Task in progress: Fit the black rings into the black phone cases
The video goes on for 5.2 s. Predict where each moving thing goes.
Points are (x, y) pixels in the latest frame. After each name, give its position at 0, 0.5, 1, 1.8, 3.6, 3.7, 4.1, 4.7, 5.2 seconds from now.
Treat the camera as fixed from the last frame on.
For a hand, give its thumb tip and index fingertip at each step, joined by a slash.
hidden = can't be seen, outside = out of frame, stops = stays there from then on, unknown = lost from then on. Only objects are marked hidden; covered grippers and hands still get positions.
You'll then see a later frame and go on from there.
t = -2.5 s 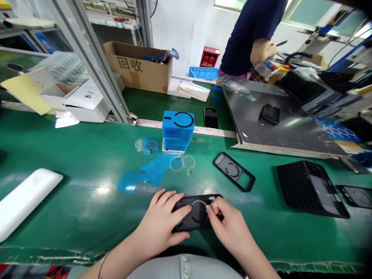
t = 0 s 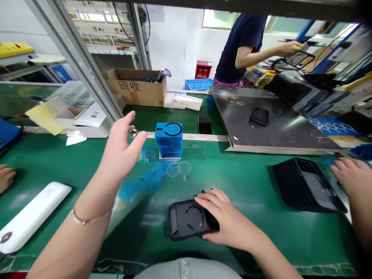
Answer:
black phone case: (195, 218) (195, 226) stops
black ring: (173, 129) (173, 129) (173, 129) (173, 129) (173, 129) (171, 128) (193, 162) (194, 198) (208, 204)
blue backing film: (169, 129) (169, 129) (169, 129) (169, 129) (169, 129) (168, 128) (185, 165) (189, 202) (160, 173)
clear round liner: hidden hidden hidden (167, 128) (156, 176) (156, 176) hidden hidden hidden
left hand: (144, 134)/(137, 115) (158, 125)/(158, 124) (157, 129)/(157, 133) (156, 124)/(159, 123) (164, 122)/(158, 129) (164, 120)/(159, 128) (179, 154)/(169, 165) (199, 182)/(188, 192) (163, 164)/(159, 172)
right hand: (207, 238)/(195, 201) (217, 206)/(211, 193) (219, 207)/(214, 196) (219, 202)/(212, 192) unknown

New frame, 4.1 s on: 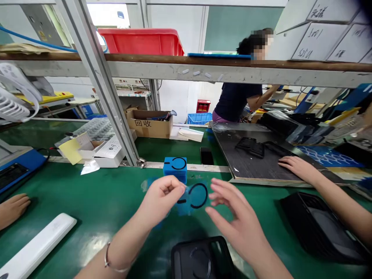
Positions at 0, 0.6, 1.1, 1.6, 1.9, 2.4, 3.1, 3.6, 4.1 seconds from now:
black phone case: (202, 260) (202, 260) (202, 260) (198, 254) (200, 251) (194, 254) (194, 256) (197, 256) (200, 256)
black ring: (198, 195) (200, 234) (214, 243) (227, 238) (220, 257) (204, 260) stops
blue backing film: (191, 198) (195, 239) (166, 206) (158, 214) stops
left hand: (185, 188)/(177, 198) (204, 216)/(194, 228) (169, 196)/(166, 204) outside/(201, 248) outside/(200, 241) outside/(191, 254) outside/(193, 252) outside/(199, 253) outside/(199, 253)
right hand: (212, 209)/(208, 192) (206, 227)/(196, 225) (224, 238)/(219, 242) (236, 231)/(243, 235) (226, 243)/(242, 255) (212, 250)/(223, 260) (212, 246)/(215, 257) (212, 252)/(209, 256) (217, 272)/(207, 262)

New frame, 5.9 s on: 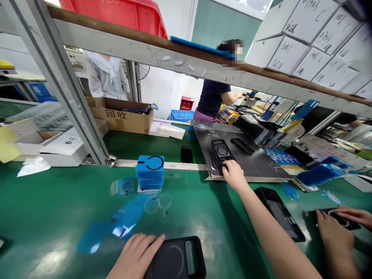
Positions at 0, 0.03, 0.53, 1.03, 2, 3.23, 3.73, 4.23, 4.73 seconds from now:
black phone case: (174, 259) (173, 261) (168, 268) (168, 268) hidden hidden hidden hidden hidden
black phone case: (223, 153) (222, 157) (212, 218) (223, 220) (172, 264) (170, 268) (165, 272) outside outside
black ring: (173, 260) (171, 262) (167, 267) (167, 267) hidden hidden hidden hidden hidden
black ring: (154, 163) (154, 163) (154, 163) (154, 163) (154, 163) (154, 163) (145, 199) (168, 251) (170, 260)
blue backing film: (150, 163) (150, 163) (150, 163) (150, 163) (150, 163) (150, 163) (138, 204) (159, 259) (157, 277)
clear round liner: hidden hidden hidden (154, 164) (146, 148) (127, 222) stops
left hand: (153, 278)/(165, 237) (153, 278)/(165, 237) (136, 265)/(142, 221) (138, 163)/(139, 166) (128, 161)/(124, 170) (146, 157)/(144, 163) (125, 198)/(124, 207) (153, 237)/(145, 252) (172, 253)/(164, 260)
right hand: (221, 168)/(222, 164) (221, 172)/(222, 169) (222, 239)/(226, 242) (234, 219)/(234, 218) outside/(186, 269) (192, 269)/(186, 248) outside/(175, 246) (177, 256)/(174, 232) (175, 258)/(171, 272)

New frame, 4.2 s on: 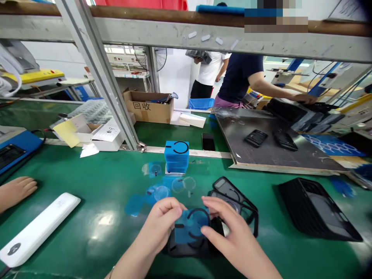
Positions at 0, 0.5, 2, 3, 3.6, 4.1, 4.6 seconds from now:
black phone case: (195, 242) (195, 242) (193, 235) (194, 236) (193, 237) (198, 238) (161, 210)
black ring: (198, 222) (201, 228) (197, 235) (198, 238) (196, 239) (197, 238) (162, 208)
blue backing film: (191, 227) (191, 239) (160, 195) (160, 195) (160, 195) (160, 195) hidden
left hand: (186, 208)/(179, 219) (203, 223)/(196, 227) (182, 267)/(190, 215) (181, 261)/(190, 231) (180, 261)/(190, 230) (178, 254)/(191, 220) (145, 225)/(148, 197)
right hand: (206, 228)/(202, 208) (206, 227)/(204, 236) (206, 226)/(217, 234) (208, 240)/(202, 232) (204, 264)/(191, 253) (242, 222)/(243, 204) (232, 229)/(233, 203)

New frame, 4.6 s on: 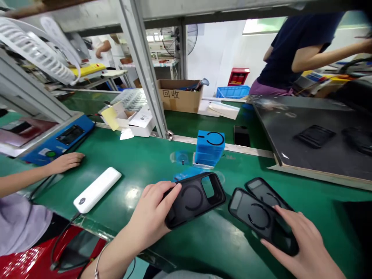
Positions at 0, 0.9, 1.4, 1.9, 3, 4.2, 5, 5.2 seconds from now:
black phone case: (194, 199) (86, 151) stops
black phone case: (263, 221) (216, 229) stops
black phone case: (272, 200) (272, 200) (272, 200) hidden (269, 205) (263, 209) (271, 202) (271, 202)
black ring: (214, 139) (214, 139) (214, 139) (214, 139) (214, 139) (211, 139) (234, 198) (234, 209)
blue backing film: (210, 139) (210, 139) (210, 139) (210, 139) (210, 139) (207, 139) (223, 200) (221, 214)
clear round liner: hidden hidden (212, 137) (219, 135) (215, 135) (179, 177) stops
left hand: (175, 208)/(182, 184) (162, 150)/(159, 138) (196, 135)/(195, 142) (209, 127)/(204, 133) (206, 130)/(204, 136) (206, 131)/(200, 136) unknown
right hand: (267, 235)/(271, 207) (242, 222)/(236, 202) unknown

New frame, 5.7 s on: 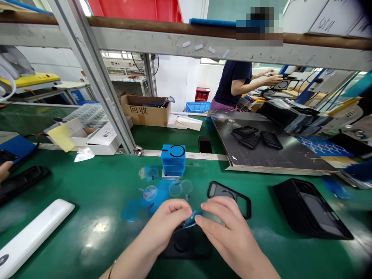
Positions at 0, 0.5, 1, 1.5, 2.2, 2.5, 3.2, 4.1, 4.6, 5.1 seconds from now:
black phone case: (185, 243) (181, 238) (185, 239) (182, 239) (184, 237) (186, 237) (187, 236) (184, 238) (192, 232) (190, 235)
black phone case: (229, 200) (229, 200) (229, 200) (229, 200) (229, 200) (229, 200) (229, 200) (229, 200) (230, 202) (192, 230)
black ring: (192, 221) (203, 220) (189, 237) (188, 238) (188, 238) (189, 239) (190, 238) (186, 238) (191, 233) hidden
blue backing film: (187, 222) (155, 197) (155, 197) (155, 197) (155, 197) (155, 197) (155, 197) (155, 197) (155, 197) hidden
left hand: (186, 202)/(185, 213) (167, 250)/(173, 215) (180, 274)/(176, 229) (180, 271)/(176, 230) (180, 267)/(181, 235) (181, 266)/(183, 229) (181, 265)/(185, 228) (177, 270)/(183, 245) (176, 256)/(185, 242) (153, 162)/(154, 150)
right hand: (206, 220)/(194, 219) (211, 219)/(211, 217) (196, 228)/(206, 233) (194, 228)/(203, 233) (197, 237)/(191, 232) (199, 242)/(191, 233) (201, 242)/(192, 233) (209, 237)/(199, 229) (230, 213)/(233, 192) (204, 248)/(193, 217)

